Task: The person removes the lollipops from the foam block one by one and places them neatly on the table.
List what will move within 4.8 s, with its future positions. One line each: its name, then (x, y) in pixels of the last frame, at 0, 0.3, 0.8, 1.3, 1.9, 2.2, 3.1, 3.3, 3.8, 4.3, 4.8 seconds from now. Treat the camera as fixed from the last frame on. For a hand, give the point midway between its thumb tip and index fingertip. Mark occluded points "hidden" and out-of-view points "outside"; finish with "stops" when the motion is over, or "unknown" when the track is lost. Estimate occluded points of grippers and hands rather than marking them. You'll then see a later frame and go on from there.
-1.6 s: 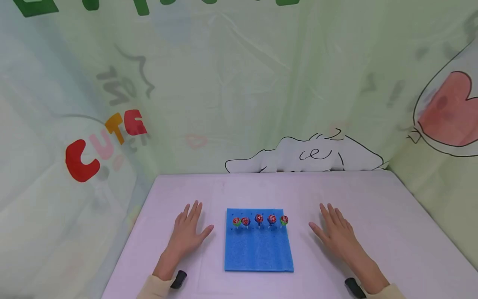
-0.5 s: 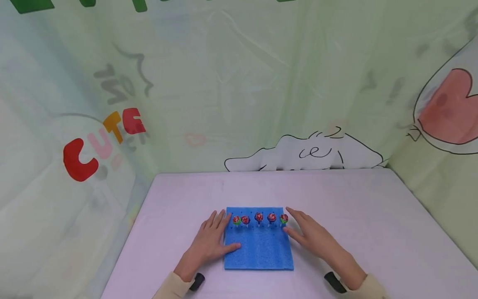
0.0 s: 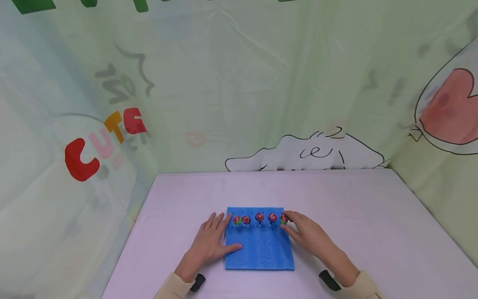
green-wrapped lollipop: (284, 219) (285, 219) (287, 217) (291, 217) (297, 217) (303, 220) (308, 224) (308, 224) (307, 224) (307, 232) hidden
right hand: (293, 220) (294, 220) (294, 220) (298, 218) (305, 220) (310, 223) (318, 228) (318, 228) (318, 228) (315, 226) (299, 211)

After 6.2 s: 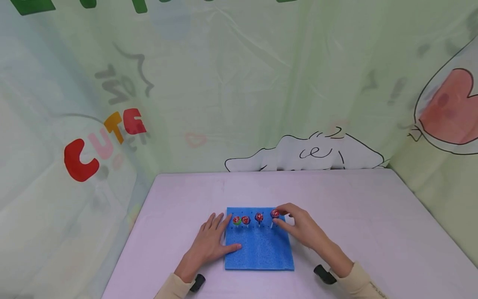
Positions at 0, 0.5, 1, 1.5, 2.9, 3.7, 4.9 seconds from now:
purple-wrapped lollipop: (275, 215) (292, 219) (314, 224) stops
right hand: (285, 216) (301, 222) (325, 227) (327, 227) (327, 229) (318, 216) (275, 216)

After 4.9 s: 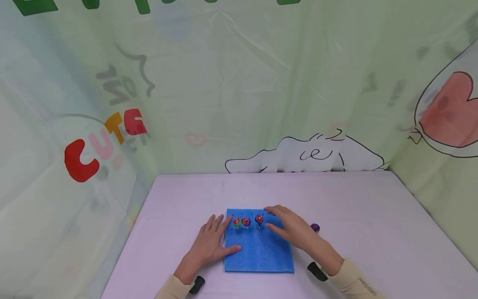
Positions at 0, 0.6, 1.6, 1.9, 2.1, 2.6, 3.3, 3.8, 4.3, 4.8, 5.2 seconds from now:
purple-wrapped lollipop: (259, 219) (259, 220) (262, 217) (266, 218) (270, 220) (280, 221) (299, 222) (312, 220) (323, 222) (326, 226) (327, 228)
right hand: (276, 217) (269, 222) (271, 219) (275, 221) (279, 223) (289, 224) (308, 227) (322, 226) (334, 227) (338, 228) (338, 230)

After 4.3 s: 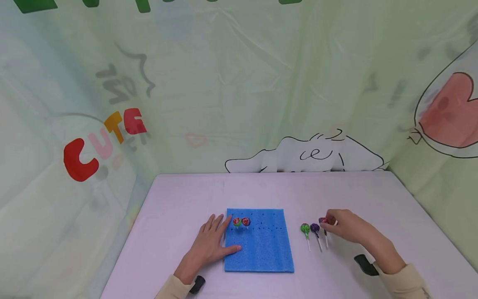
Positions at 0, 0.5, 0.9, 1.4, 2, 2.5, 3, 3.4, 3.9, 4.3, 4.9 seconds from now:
purple-wrapped lollipop: (323, 222) (326, 226) (327, 228) stops
right hand: (334, 227) (338, 228) (338, 230) (337, 231) (338, 230) (319, 220) (285, 219) (267, 222) (257, 222) stops

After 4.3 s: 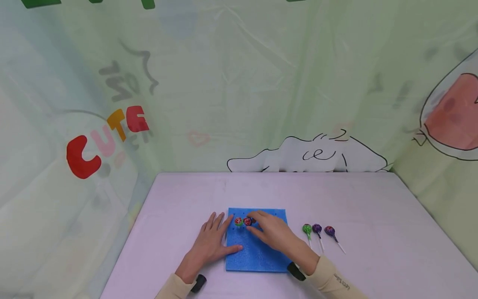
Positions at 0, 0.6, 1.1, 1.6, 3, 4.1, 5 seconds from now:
purple-wrapped lollipop: (248, 222) (250, 218) (256, 217) (274, 222) (334, 224) (343, 231) (341, 231)
right hand: (258, 223) (259, 220) (265, 220) (283, 226) (345, 230) (355, 232) (355, 231)

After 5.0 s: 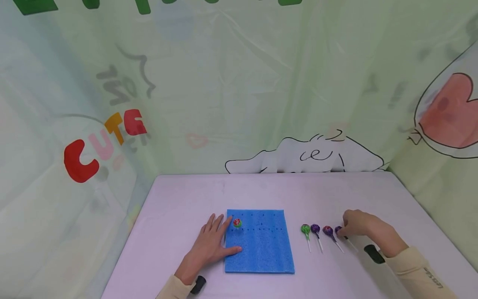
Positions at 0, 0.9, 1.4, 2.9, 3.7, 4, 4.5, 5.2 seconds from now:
green-wrapped lollipop: (238, 223) (238, 223) (238, 223) (238, 223) (237, 219) (243, 217) (263, 218) (297, 218)
right hand: (353, 230) (318, 212) (291, 208) (249, 223) (248, 220) (253, 219) (273, 219) (305, 221)

